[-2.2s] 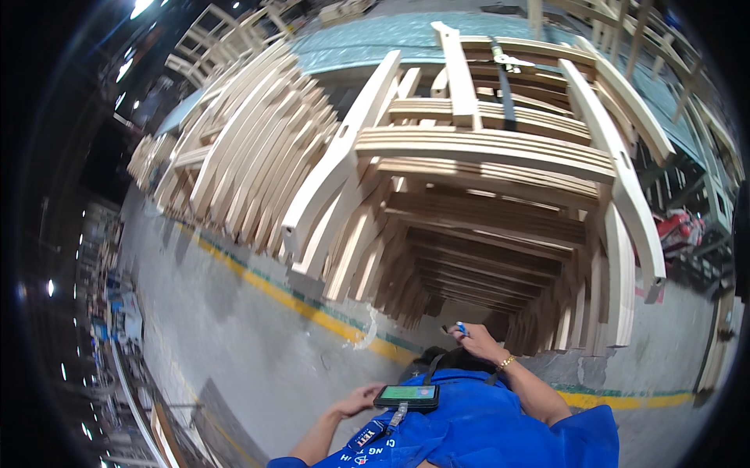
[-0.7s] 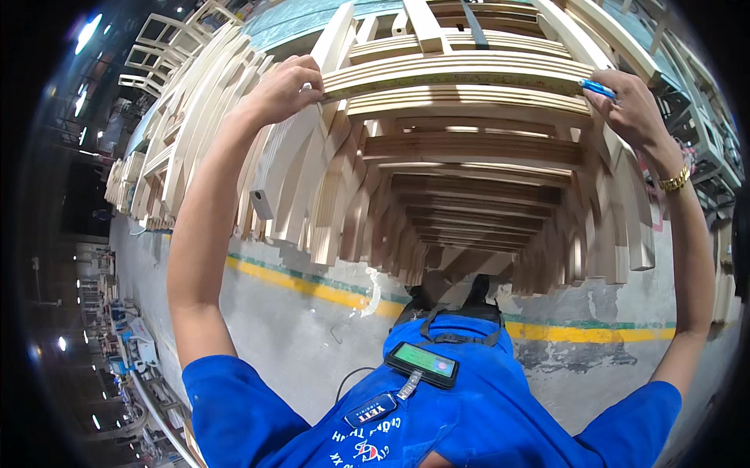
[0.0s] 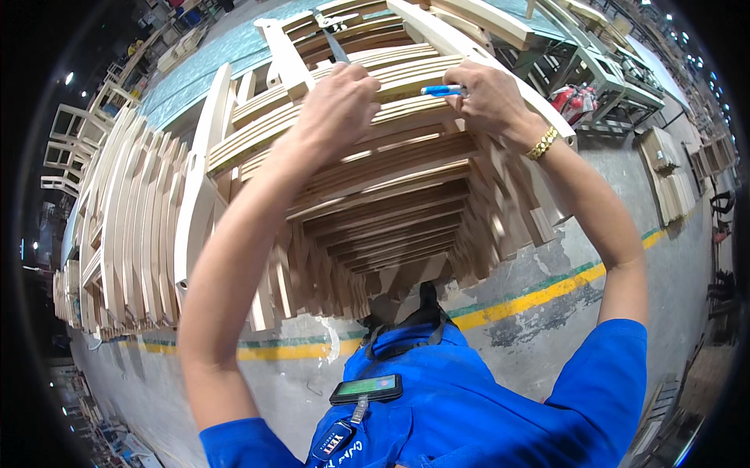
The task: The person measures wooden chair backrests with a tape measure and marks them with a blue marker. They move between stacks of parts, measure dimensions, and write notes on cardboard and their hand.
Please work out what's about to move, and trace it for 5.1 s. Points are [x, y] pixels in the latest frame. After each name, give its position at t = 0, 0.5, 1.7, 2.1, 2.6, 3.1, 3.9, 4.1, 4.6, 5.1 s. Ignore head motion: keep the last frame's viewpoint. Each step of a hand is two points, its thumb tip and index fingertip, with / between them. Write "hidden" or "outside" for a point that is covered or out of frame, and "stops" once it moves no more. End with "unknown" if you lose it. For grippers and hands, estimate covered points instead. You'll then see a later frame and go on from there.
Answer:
yellow tape measure: [404, 90] [449, 82] [381, 90] [388, 87] [393, 62] [437, 47] [436, 39] [425, 47] [417, 179] [181, 427]
blue and white marker pen: [442, 90] [522, 80] [563, 68] [557, 70] [511, 48] [545, 39] [531, 30] [522, 32] [587, 20] [141, 302]
left hand: [376, 104]/[370, 88] [401, 89]/[393, 88] [213, 170]/[215, 163] [217, 158]/[217, 153] [282, 94]/[281, 88] [265, 110]/[256, 98] [260, 107]/[253, 91] [266, 112]/[263, 98] [304, 339]/[300, 334] outside
right hand: [451, 90]/[456, 87] [519, 85]/[519, 74] [559, 71]/[563, 70] [547, 72]/[546, 67] [518, 50]/[513, 45] [540, 40]/[539, 33] [536, 34]/[530, 27] [530, 35]/[527, 28] [567, 18]/[572, 19] [144, 304]/[136, 299]

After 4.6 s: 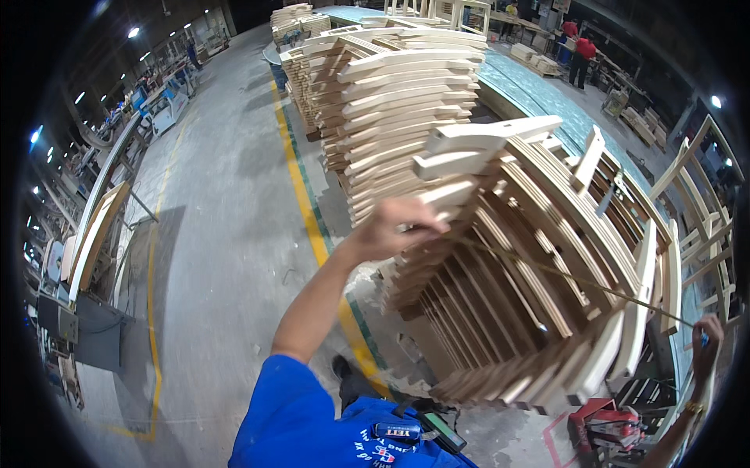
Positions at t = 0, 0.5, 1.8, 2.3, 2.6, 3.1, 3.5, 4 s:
yellow tape measure: [568, 276] [295, 131] [336, 74] [345, 76] stops
blue and white marker pen: [704, 339] [438, 100] [353, 88] [355, 93] stops
left hand: [437, 233]/[446, 228] [215, 166]/[215, 163] [307, 53]/[307, 50] stops
right hand: [698, 327]/[699, 330] [439, 103]/[438, 95] [352, 89]/[358, 86] [357, 95]/[361, 84] stops

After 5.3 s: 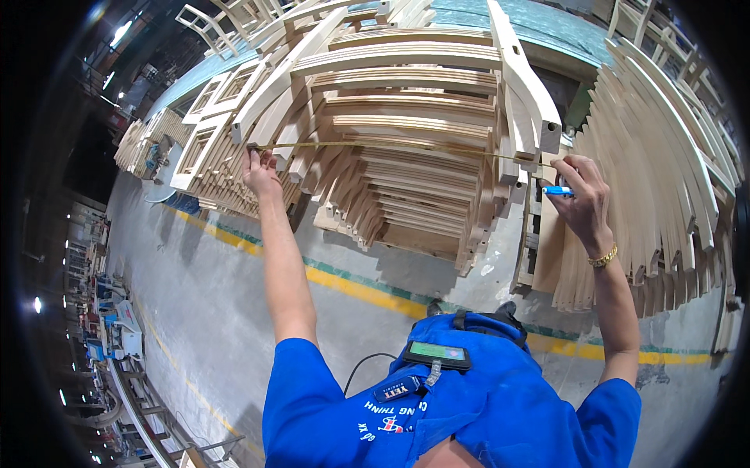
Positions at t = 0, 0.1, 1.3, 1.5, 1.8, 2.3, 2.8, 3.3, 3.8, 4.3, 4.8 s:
yellow tape measure: [398, 144] [398, 143] [408, 168] [413, 163] [410, 163] [411, 161] [408, 162] [406, 164] [396, 187] [410, 189] [409, 185]
blue and white marker pen: [558, 191] [558, 189] [533, 203] [536, 201] [532, 200] [532, 197] [530, 198] [537, 205] [527, 224] [516, 223] [517, 217]
left hand: [251, 150]/[248, 141] [253, 149]/[249, 140] [273, 157]/[274, 154] [271, 155]/[273, 152] [270, 155]/[270, 150] [270, 155]/[271, 150] [270, 154]/[269, 148] [281, 157]/[278, 151] [287, 174]/[286, 169] stops
right hand: [546, 185]/[557, 163] [547, 183]/[559, 162] [529, 204]/[535, 184] [530, 205]/[538, 183] [529, 203]/[535, 182] [527, 199]/[535, 179] [526, 198]/[534, 178] [528, 204]/[535, 182] [518, 222]/[527, 204] [515, 226]/[522, 209] [513, 217]/[521, 201]

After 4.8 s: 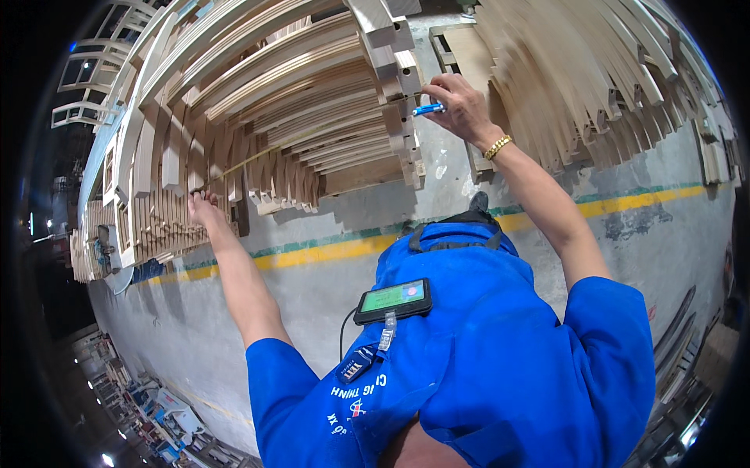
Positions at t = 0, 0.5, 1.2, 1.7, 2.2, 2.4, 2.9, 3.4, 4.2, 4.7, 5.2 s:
yellow tape measure: [302, 136] [308, 144] [307, 166] [312, 154] [306, 168] [342, 181] [456, 210] hidden hidden hidden hidden
blue and white marker pen: [429, 109] [433, 122] [419, 146] [423, 138] [416, 153] [417, 195] [458, 227] [662, 208] [583, 203] [564, 164] [558, 190]
left hand: [196, 190]/[192, 188] [203, 194]/[202, 192] [220, 197]/[212, 194] [216, 196]/[215, 193] [216, 197]/[218, 188] [265, 201]/[263, 200] [444, 198]/[470, 204] [464, 273]/[449, 281] [510, 244]/[504, 249] [521, 233]/[513, 234] [522, 229]/[517, 224]
right hand: [425, 111]/[424, 90] [426, 128]/[426, 107] [417, 149]/[420, 132] [420, 143]/[422, 125] [417, 157]/[417, 136] [421, 198]/[419, 173] [461, 231]/[462, 207] [662, 191]/[678, 174] [581, 206]/[579, 194] [566, 174]/[560, 166] [570, 195]/[564, 188]

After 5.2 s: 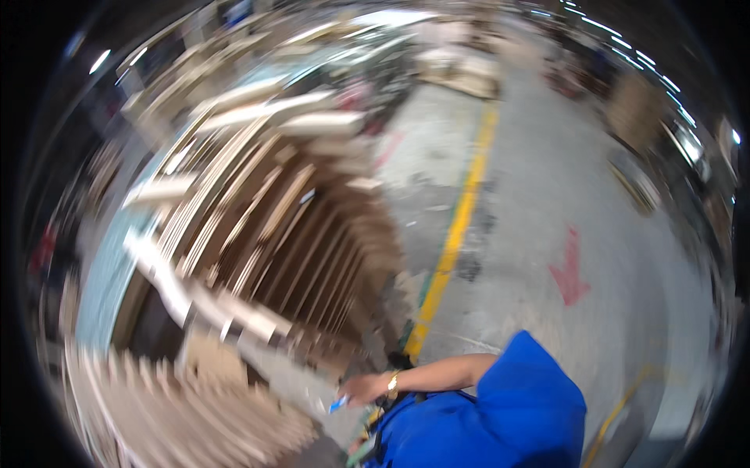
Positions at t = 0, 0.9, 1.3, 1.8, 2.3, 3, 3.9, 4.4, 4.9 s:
blue and white marker pen: [339, 405] [304, 416] [297, 443] [298, 445] [312, 431] [331, 412] outside outside outside
left hand: [362, 423]/[359, 419] [314, 464]/[306, 460] [308, 461]/[302, 455] [322, 458]/[318, 452] outside/[274, 464] [189, 465]/[168, 466] outside outside [257, 452]/[250, 442]
right hand: [350, 400]/[346, 394] [309, 421]/[308, 417] [299, 444]/[298, 441] [298, 447]/[303, 444] [313, 432]/[331, 430] [331, 415]/[336, 414] outside outside outside

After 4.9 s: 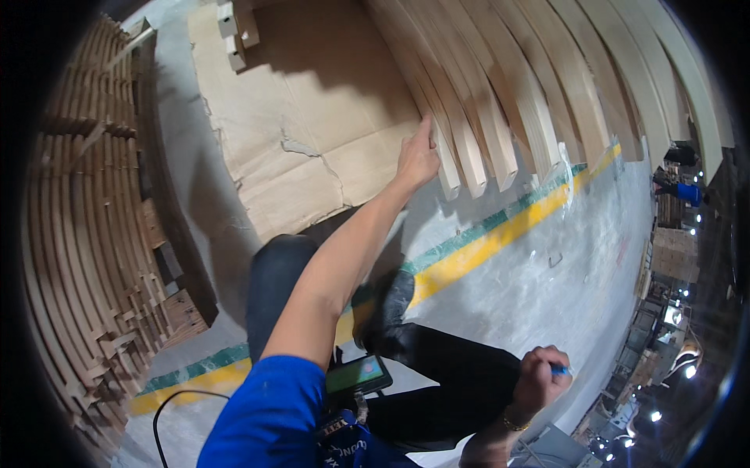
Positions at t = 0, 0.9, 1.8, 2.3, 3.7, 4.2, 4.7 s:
blue and white marker pen: [560, 371] [406, 352] [416, 288] [425, 281] [469, 236] [452, 209] [446, 196]
left hand: [428, 151]/[427, 120] [444, 108]/[458, 81] [483, 71]/[506, 39] [529, 41]/[551, 22] unknown
right hand: [540, 359]/[539, 355] [408, 349]/[412, 323] [416, 296]/[421, 282] [425, 290]/[425, 269] [465, 247]/[466, 233] [445, 222]/[446, 218] [439, 204]/[441, 196]

